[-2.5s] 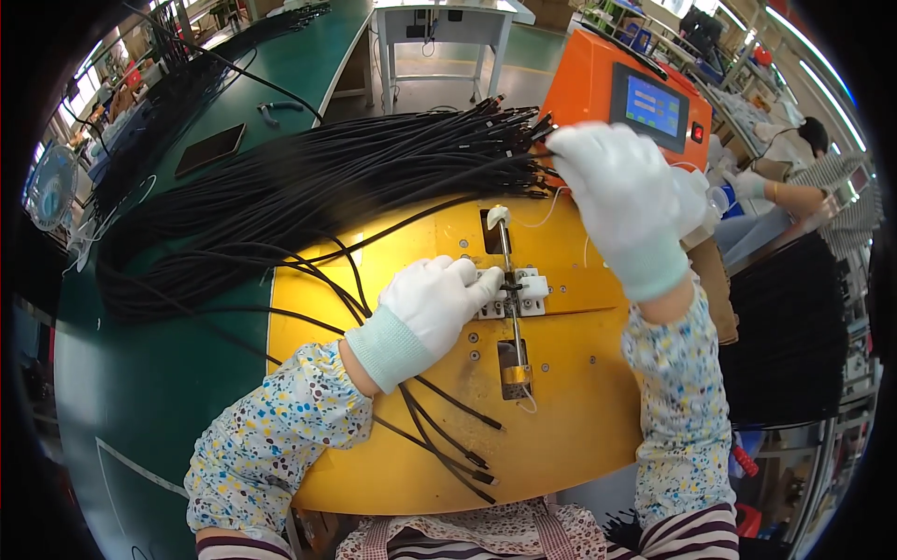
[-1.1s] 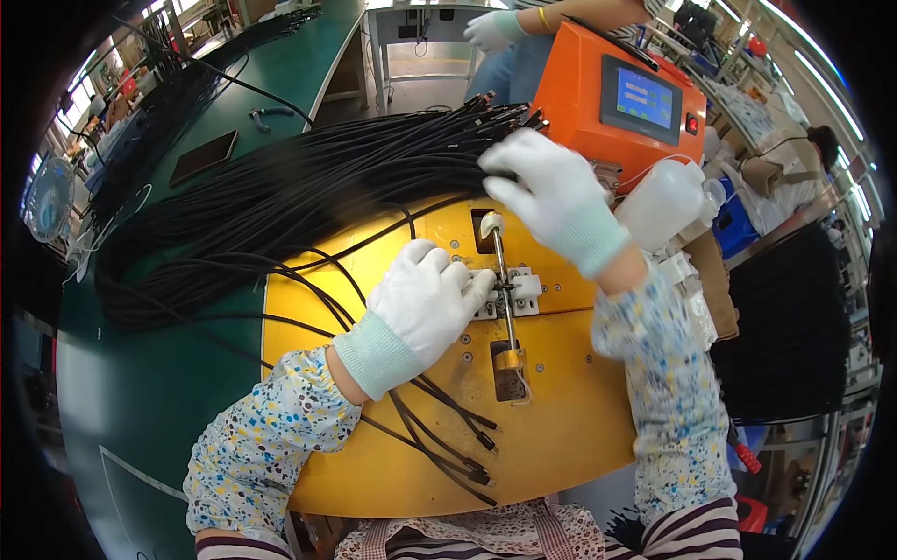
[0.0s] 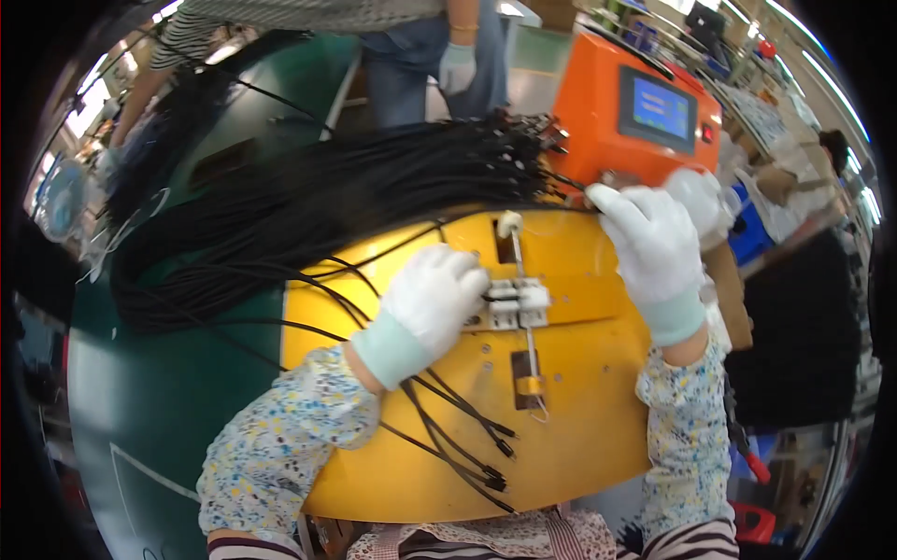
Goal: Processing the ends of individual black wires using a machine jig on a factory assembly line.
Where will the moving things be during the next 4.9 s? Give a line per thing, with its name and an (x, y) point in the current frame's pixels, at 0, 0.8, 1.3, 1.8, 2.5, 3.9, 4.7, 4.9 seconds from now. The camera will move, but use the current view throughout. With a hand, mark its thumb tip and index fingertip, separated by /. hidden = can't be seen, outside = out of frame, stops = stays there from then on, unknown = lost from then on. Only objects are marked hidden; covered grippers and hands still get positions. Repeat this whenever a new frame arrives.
black cable with connector: (563, 209) (578, 311) (555, 339) (525, 300) (523, 302) (556, 454) hidden hidden
black cable with connector: hidden hidden hidden hidden hidden hidden (570, 111) (517, 236)
left hand: (478, 305)/(486, 287) (546, 329)/(547, 310) (537, 354)/(541, 341) (507, 314)/(518, 291) (484, 320)/(508, 292) (503, 445)/(538, 417) (506, 253)/(484, 164) (476, 274)/(477, 215)
right hand: (619, 227)/(610, 199) (584, 318)/(578, 313) (552, 343)/(552, 335) (555, 302)/(555, 298) (570, 284)/(569, 276) (544, 203)/(546, 193) (442, 185)/(447, 169) (566, 236)/(558, 216)

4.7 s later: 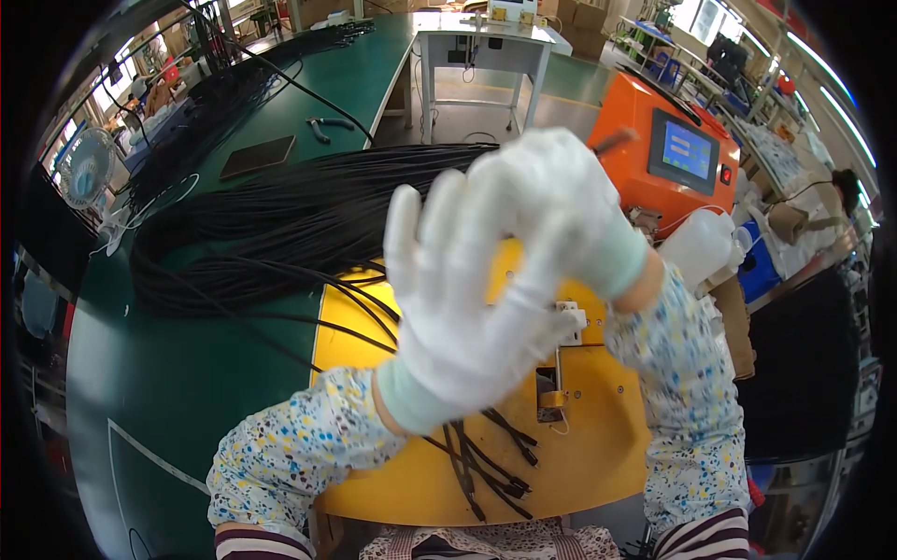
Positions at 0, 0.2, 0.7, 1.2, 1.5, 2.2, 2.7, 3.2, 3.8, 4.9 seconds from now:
black cable with connector: (605, 144) (546, 256) (549, 325) (542, 318) (545, 318) (526, 318) hidden hidden hidden hidden
black cable with connector: hidden hidden hidden hidden hidden (602, 221) (560, 314) (543, 317) (543, 318) hidden
black cable with connector: hidden hidden hidden hidden hidden hidden hidden hidden (471, 141) (548, 318)
left hand: (543, 272)/(547, 191) (502, 290)/(507, 234) (530, 335)/(546, 306) (499, 333)/(533, 307) (502, 332)/(537, 308) (498, 318)/(512, 297) (519, 351)/(545, 329) (500, 329)/(532, 308) (500, 327)/(532, 308) (505, 334)/(533, 317)
right hand: (482, 203)/(488, 188) (591, 259)/(586, 239) (569, 330)/(565, 319) (575, 294)/(578, 285) (559, 214)/(566, 213) (628, 227)/(636, 217) (580, 315)/(577, 309) (554, 237)/(555, 214) (483, 143)/(498, 140) (564, 326)/(562, 316)

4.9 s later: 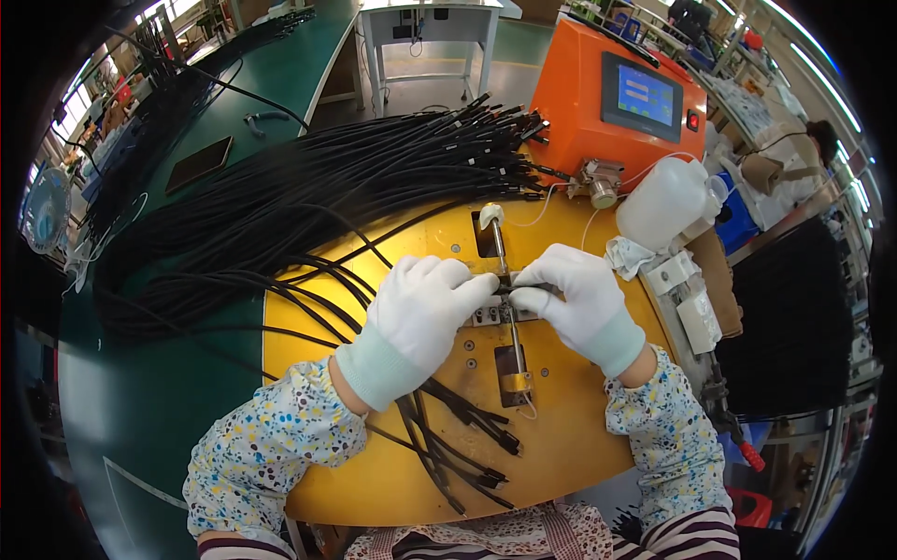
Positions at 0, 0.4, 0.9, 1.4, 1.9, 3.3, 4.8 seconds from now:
black cable with connector: hidden hidden (422, 136) (550, 147) (426, 274) (502, 284) (459, 301)
left hand: (458, 312)/(487, 291) (457, 310)/(487, 285) (458, 311)/(486, 284) (459, 293)/(482, 273) (536, 376)/(553, 311) (459, 307)/(489, 276) (445, 326)/(452, 309)
right hand: (524, 297)/(521, 285) (518, 202)/(516, 183) (444, 149)/(450, 135) (593, 156)/(591, 131) (491, 353)/(485, 338) (525, 291)/(523, 281) (516, 238)/(525, 235)

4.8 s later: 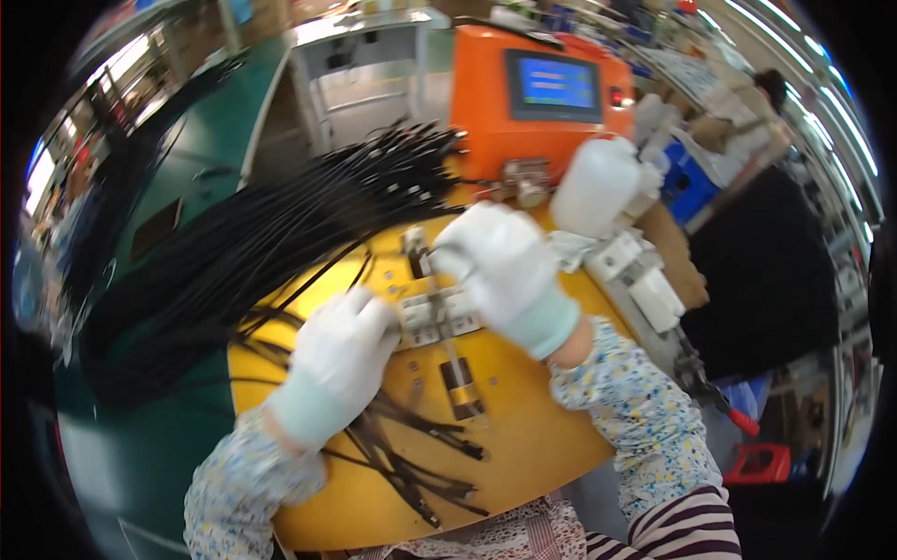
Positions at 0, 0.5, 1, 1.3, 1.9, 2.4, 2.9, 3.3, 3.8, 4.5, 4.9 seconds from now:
black cable with connector: (425, 252) (437, 303) (440, 303) (440, 305) (415, 279) (431, 319) (438, 318) (434, 308) (436, 307) (431, 310) (410, 315)
left hand: (391, 351)/(393, 334) (395, 329)/(417, 297) (394, 331)/(421, 297) (398, 333)/(424, 299) (383, 309)/(404, 283) (395, 340)/(426, 320) (417, 332)/(425, 333) (412, 327)/(420, 312) (390, 335)/(418, 297) (387, 338)/(409, 297) (388, 323)/(387, 301)
right hand: (438, 256)/(446, 251) (458, 300)/(459, 297) (463, 303)/(467, 298) (454, 235)/(456, 227) (461, 259)/(449, 233) (472, 313)/(464, 298) (460, 309)/(466, 328) (458, 304)/(460, 306) (463, 300)/(464, 298) (479, 272)/(480, 271) (482, 274)/(481, 272)

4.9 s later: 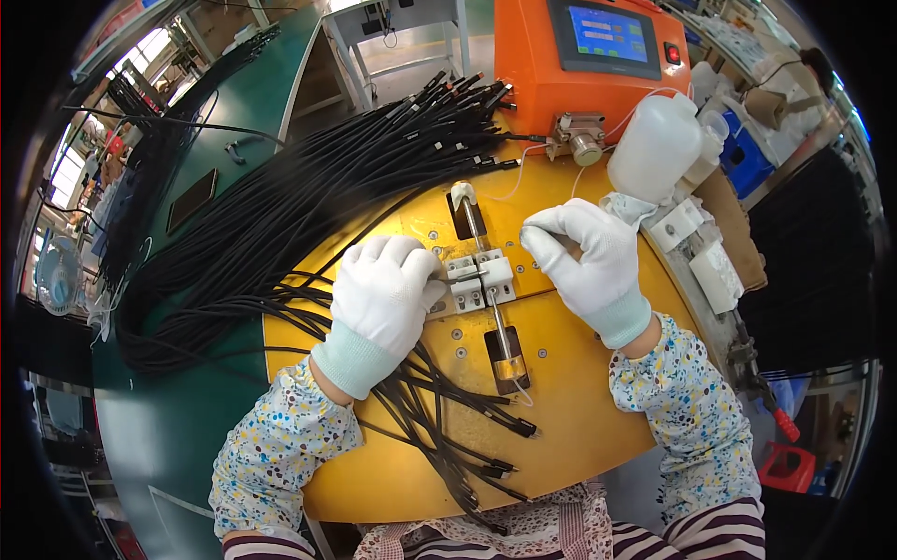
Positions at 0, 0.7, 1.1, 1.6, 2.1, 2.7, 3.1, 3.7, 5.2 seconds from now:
black cable with connector: hidden (474, 141) (453, 131) (470, 258) (488, 284) (491, 269) (488, 270) (489, 272) hidden
black cable with connector: hidden hidden hidden hidden hidden hidden hidden (347, 129) (491, 269)
large bundle of black cables: (297, 199) (272, 221) (286, 211) (301, 193) stops
left hand: (434, 286)/(433, 263) (171, 319)/(140, 320) (174, 297)/(151, 302) (408, 293)/(415, 245) (473, 300)/(477, 283) (465, 288)/(477, 263) (446, 302)/(466, 260) (451, 301)/(470, 261) (460, 291)/(473, 265)
right hand: (535, 237)/(533, 235) (493, 162)/(497, 153) (472, 131)/(477, 125) (501, 255)/(501, 243) (498, 289)/(502, 274) (515, 268)/(517, 259) (497, 235)/(502, 225) (366, 133)/(369, 130) (515, 271)/(518, 263)

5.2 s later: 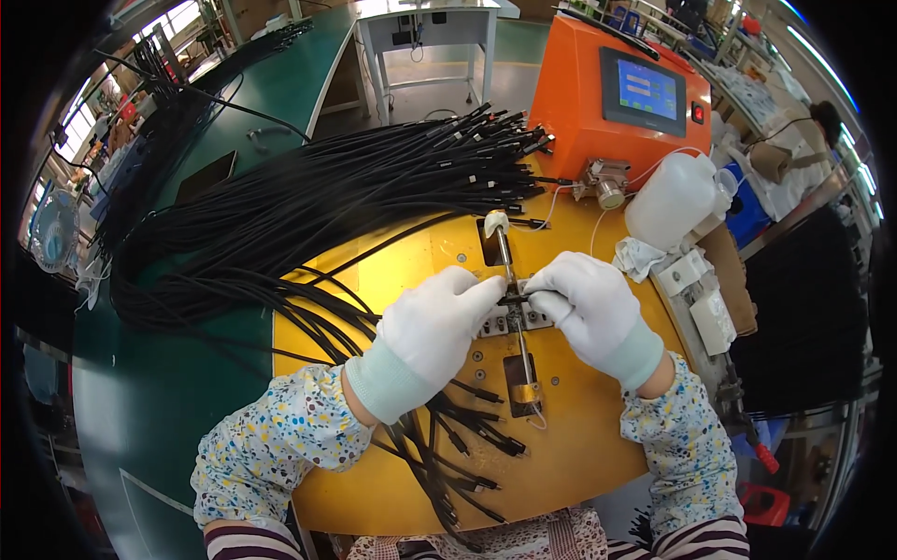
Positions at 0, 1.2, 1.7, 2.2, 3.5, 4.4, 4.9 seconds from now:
black cable with connector: hidden (419, 158) (500, 121) (517, 299) (507, 300) (488, 303) hidden
black cable with connector: hidden hidden hidden hidden (436, 189) (551, 190) (515, 332)
left hand: (479, 318)/(496, 294) (463, 316)/(479, 286) (466, 400)/(508, 345) (493, 319)/(495, 294) (465, 325)/(492, 289) (463, 307)/(475, 282) (495, 354)/(500, 338)
right hand: (537, 304)/(540, 297) (436, 168)/(440, 160) (521, 132)/(522, 120) (554, 296)/(550, 287) (462, 211)/(468, 207) (582, 202)/(574, 180) (532, 338)/(527, 325)

